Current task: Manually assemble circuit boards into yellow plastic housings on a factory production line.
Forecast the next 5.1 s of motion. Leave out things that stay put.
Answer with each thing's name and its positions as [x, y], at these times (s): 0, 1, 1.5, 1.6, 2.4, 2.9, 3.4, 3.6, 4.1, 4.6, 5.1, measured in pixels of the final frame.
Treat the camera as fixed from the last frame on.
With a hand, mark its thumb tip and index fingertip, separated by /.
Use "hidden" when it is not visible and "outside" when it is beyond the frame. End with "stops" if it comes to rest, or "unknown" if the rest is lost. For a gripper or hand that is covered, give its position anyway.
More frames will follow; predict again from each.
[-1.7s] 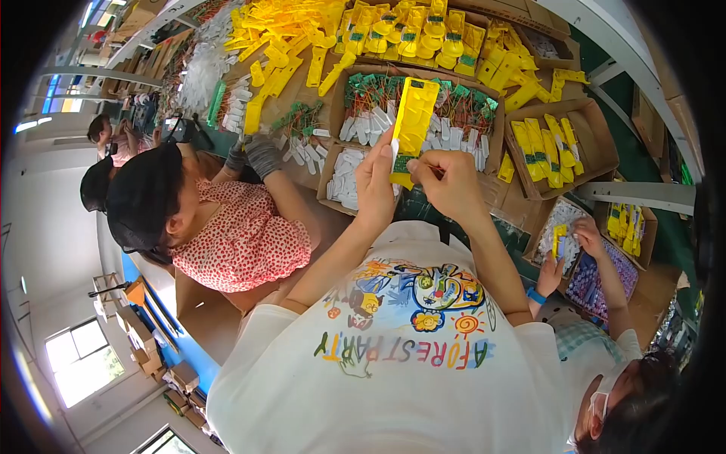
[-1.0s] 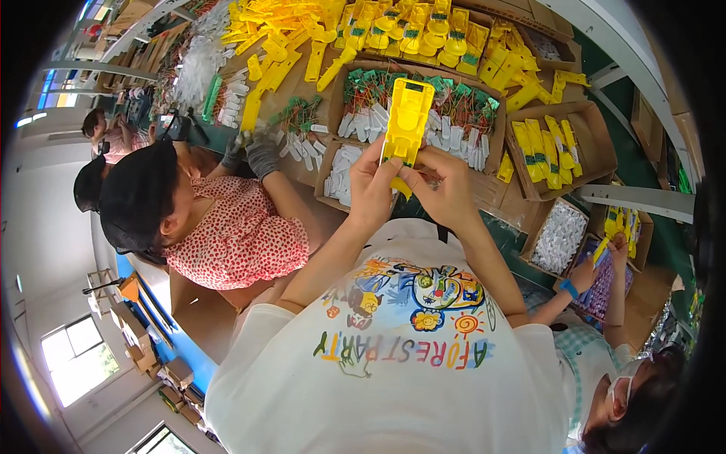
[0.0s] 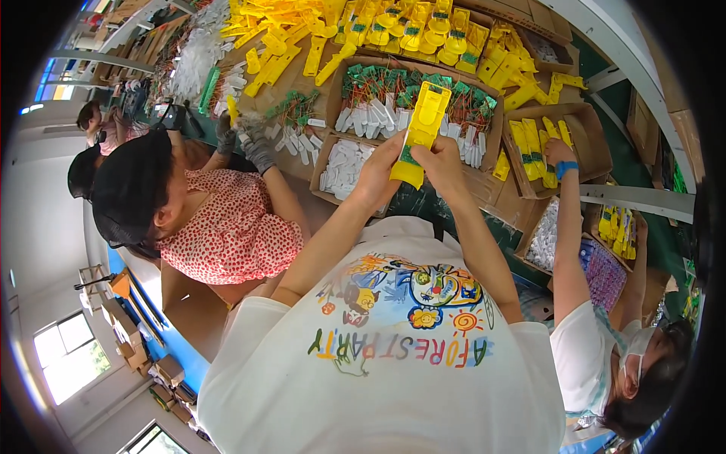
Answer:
yellow plastic housing: [421, 133] [383, 122] [413, 137] [422, 144] [445, 19] hidden hidden hidden hidden hidden hidden
yellow plastic housing: [334, 64] [334, 64] [334, 64] [334, 64] [311, 58] [335, 101] [387, 213] [407, 207] [408, 159] [401, 153] [385, 137]
green circuit board with wired white part: [413, 155] [384, 141] hidden hidden hidden hidden hidden hidden hidden hidden hidden
small white plastic cover: [398, 151] [375, 133] [406, 166] [410, 170] hidden hidden hidden hidden hidden hidden hidden
small white plastic cover: hidden hidden hidden hidden hidden hidden [399, 153] [434, 170] [421, 175] [410, 166] [388, 155]
left hand: [399, 138]/[420, 129] [371, 127]/[391, 126] [416, 167]/[411, 147] [417, 170]/[411, 141] [335, 77]/[333, 67] [327, 113]/[331, 119] [398, 217]/[398, 196] [414, 179]/[408, 168] [408, 160]/[424, 159] [397, 159]/[413, 166] [401, 153]/[405, 149]
right hand: [411, 150]/[405, 147] [486, 106]/[459, 98] [438, 99]/[433, 117] [445, 88]/[452, 101] [442, 2]/[455, 6] [393, 175]/[394, 173] [397, 161]/[397, 158] [440, 164]/[434, 159] [426, 174]/[424, 172] [409, 167]/[414, 179] [444, 154]/[443, 153]

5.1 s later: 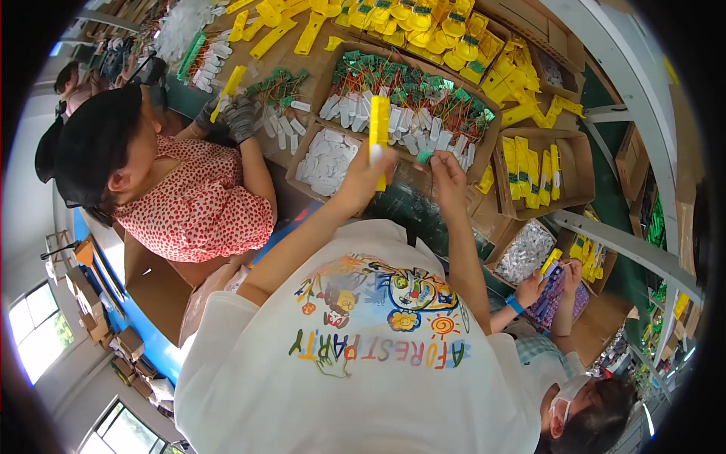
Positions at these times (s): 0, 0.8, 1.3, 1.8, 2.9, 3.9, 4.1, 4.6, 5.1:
yellow plastic housing: [379, 140] [420, 162] [431, 164] [433, 158] [397, 132] [433, 177] [433, 151] [490, 48] hidden
yellow plastic housing: [310, 33] [310, 33] [310, 33] [310, 33] [310, 33] [310, 33] [310, 33] [308, 33] [293, 28]
green circuit board with wired white part: [424, 157] [418, 184] [410, 188] [406, 180] [387, 150] hidden hidden hidden hidden
small white plastic cover: [375, 154] hidden hidden [398, 164] [373, 136] [398, 187] [399, 168] hidden hidden
left hand: [390, 155]/[393, 150] [391, 155]/[417, 144] [395, 159]/[421, 143] [392, 159]/[405, 141] [387, 143]/[393, 124] [409, 195]/[411, 182] [415, 183]/[414, 170] [308, 50]/[299, 47] [277, 43]/[268, 34]
right hand: [432, 159]/[430, 158] [428, 190]/[430, 202] [417, 194]/[422, 200] [413, 182]/[417, 190] [424, 177]/[412, 178] [448, 122]/[427, 156] [446, 116]/[417, 143] [497, 47]/[506, 45] [378, 146]/[375, 144]

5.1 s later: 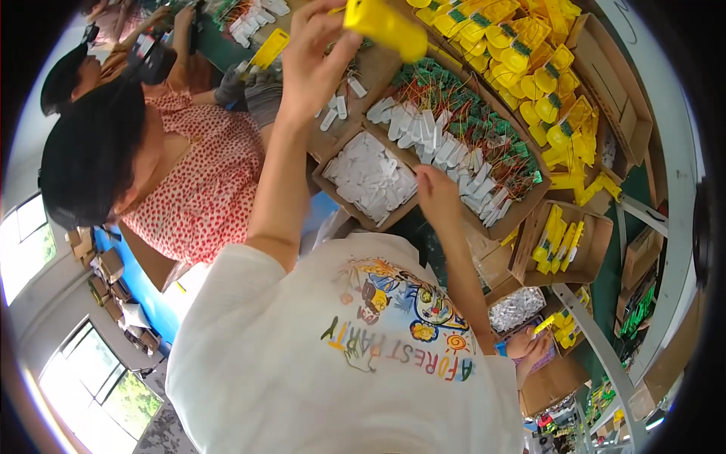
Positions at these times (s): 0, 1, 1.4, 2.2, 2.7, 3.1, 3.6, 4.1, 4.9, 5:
yellow plastic housing: [383, 25] [406, 259] [425, 264] [405, 223] [523, 252] [505, 331] [456, 264] [450, 264] [482, 285] [485, 296]
green circuit board with wired white part: hidden hidden hidden [498, 131] [506, 225] [482, 259] [457, 241] [460, 231] [440, 255] [440, 253]
small white plastic cover: hidden [442, 249] [427, 246] [386, 213] [472, 218] [454, 266] [413, 202] [418, 233] [440, 226] [439, 230]
left hand: [356, 37]/[347, 18] [421, 220]/[422, 215] [421, 227]/[433, 204] [392, 195]/[413, 194] [490, 230]/[494, 192] [461, 258]/[497, 252] [451, 244]/[458, 202] [453, 230]/[444, 210] [435, 226]/[463, 204] [433, 231]/[457, 204]
right hand: [422, 174]/[419, 170] [439, 249]/[447, 241] [429, 248]/[430, 249] [490, 134]/[499, 133] [516, 232]/[523, 214] [474, 245]/[495, 229] [462, 246]/[453, 244] [464, 235]/[457, 240] [447, 264]/[451, 271] [449, 261]/[452, 268]

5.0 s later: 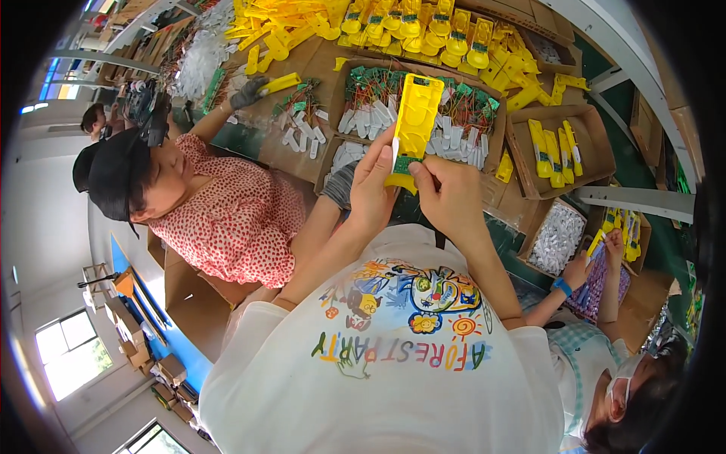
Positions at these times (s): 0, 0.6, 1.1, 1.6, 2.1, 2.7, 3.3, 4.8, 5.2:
yellow plastic housing: [414, 129] [408, 133] [409, 146] [425, 152] [440, 164] [447, 163] [399, 127] [493, 39] hidden
yellow plastic housing: hidden hidden hidden hidden hidden hidden hidden [325, 30] [344, 35]
green circuit board with wired white part: [405, 166] [404, 164] [404, 169] [410, 180] [423, 192] [431, 192] hidden hidden hidden
small white plastic cover: [395, 150] hidden hidden [402, 169] [411, 181] [421, 178] [390, 154] hidden hidden
left hand: [385, 147]/[399, 126] [399, 161]/[405, 133] [402, 158]/[408, 140] [411, 184]/[424, 155] [418, 201]/[431, 159] [427, 203]/[440, 161] [403, 161]/[397, 136] [333, 50]/[332, 48] [336, 38]/[340, 32]
right hand: [415, 166]/[428, 177] [409, 170]/[410, 164] [410, 172]/[413, 174] [415, 176]/[410, 169] [418, 189]/[416, 181] [432, 185]/[426, 179] [489, 156]/[471, 135] [489, 23]/[496, 24] [445, 121]/[442, 117]

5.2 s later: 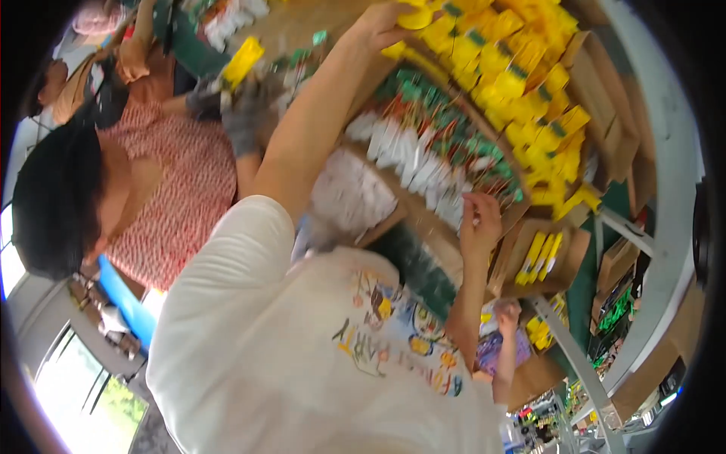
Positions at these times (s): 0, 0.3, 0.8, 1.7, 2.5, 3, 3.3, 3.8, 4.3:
yellow plastic housing: [415, 15] [339, 143] [379, 218] [408, 213] [394, 192] [475, 238] [455, 231] [437, 219] [464, 248]
green circuit board with wired white part: hidden hidden hidden hidden [442, 147] [479, 250] [467, 246] [455, 240] [444, 266]
small white plastic cover: hidden hidden [389, 217] [408, 219] [382, 196] [437, 249] [423, 235] [413, 236] [427, 235]
left hand: [402, 10]/[410, 5] [336, 148]/[353, 144] [378, 216]/[383, 210] [397, 196]/[414, 218] [403, 202]/[403, 187] [464, 252]/[466, 230] [457, 251]/[456, 220] [440, 236]/[438, 213] [426, 231]/[464, 227]
right hand: [467, 197]/[466, 190] [372, 189]/[376, 188] [378, 231]/[387, 222] [412, 225]/[405, 235] [501, 165]/[506, 160] [495, 251]/[485, 239] [468, 255]/[468, 231] [453, 243]/[453, 248] [446, 272]/[451, 276]

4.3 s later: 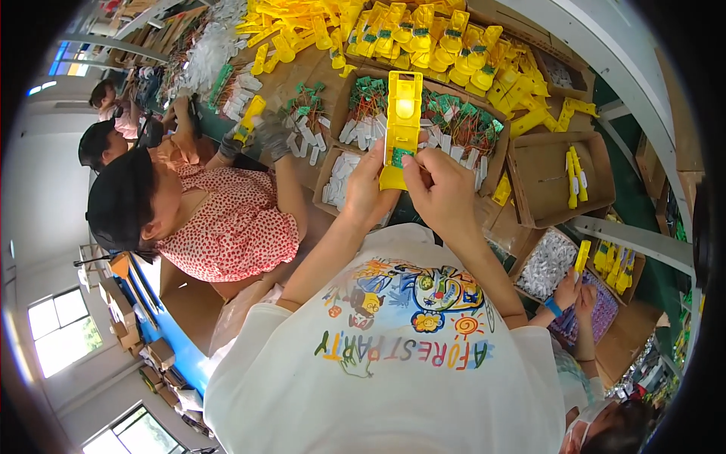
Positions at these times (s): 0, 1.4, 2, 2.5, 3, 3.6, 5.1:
yellow plastic housing: [400, 128] [402, 131] [412, 132] [418, 137] [423, 140] [389, 132] [495, 51]
green circuit board with wired white part: [403, 158] [397, 160] [407, 163] [409, 168] [415, 163] [388, 157] hidden
small white plastic cover: [385, 146] [386, 145] [390, 150] [394, 154] [404, 155] [376, 140] hidden
left hand: [379, 141]/[413, 131] [380, 144]/[389, 123] [400, 155]/[406, 127] [405, 159]/[413, 132] [399, 143]/[431, 138] [384, 145]/[399, 146] [331, 76]/[328, 72]
right hand: [407, 161]/[418, 168] [404, 157]/[416, 168] [410, 167]/[404, 157] [412, 170]/[408, 172] [422, 166]/[413, 167] [478, 118]/[453, 112] [497, 35]/[505, 31]

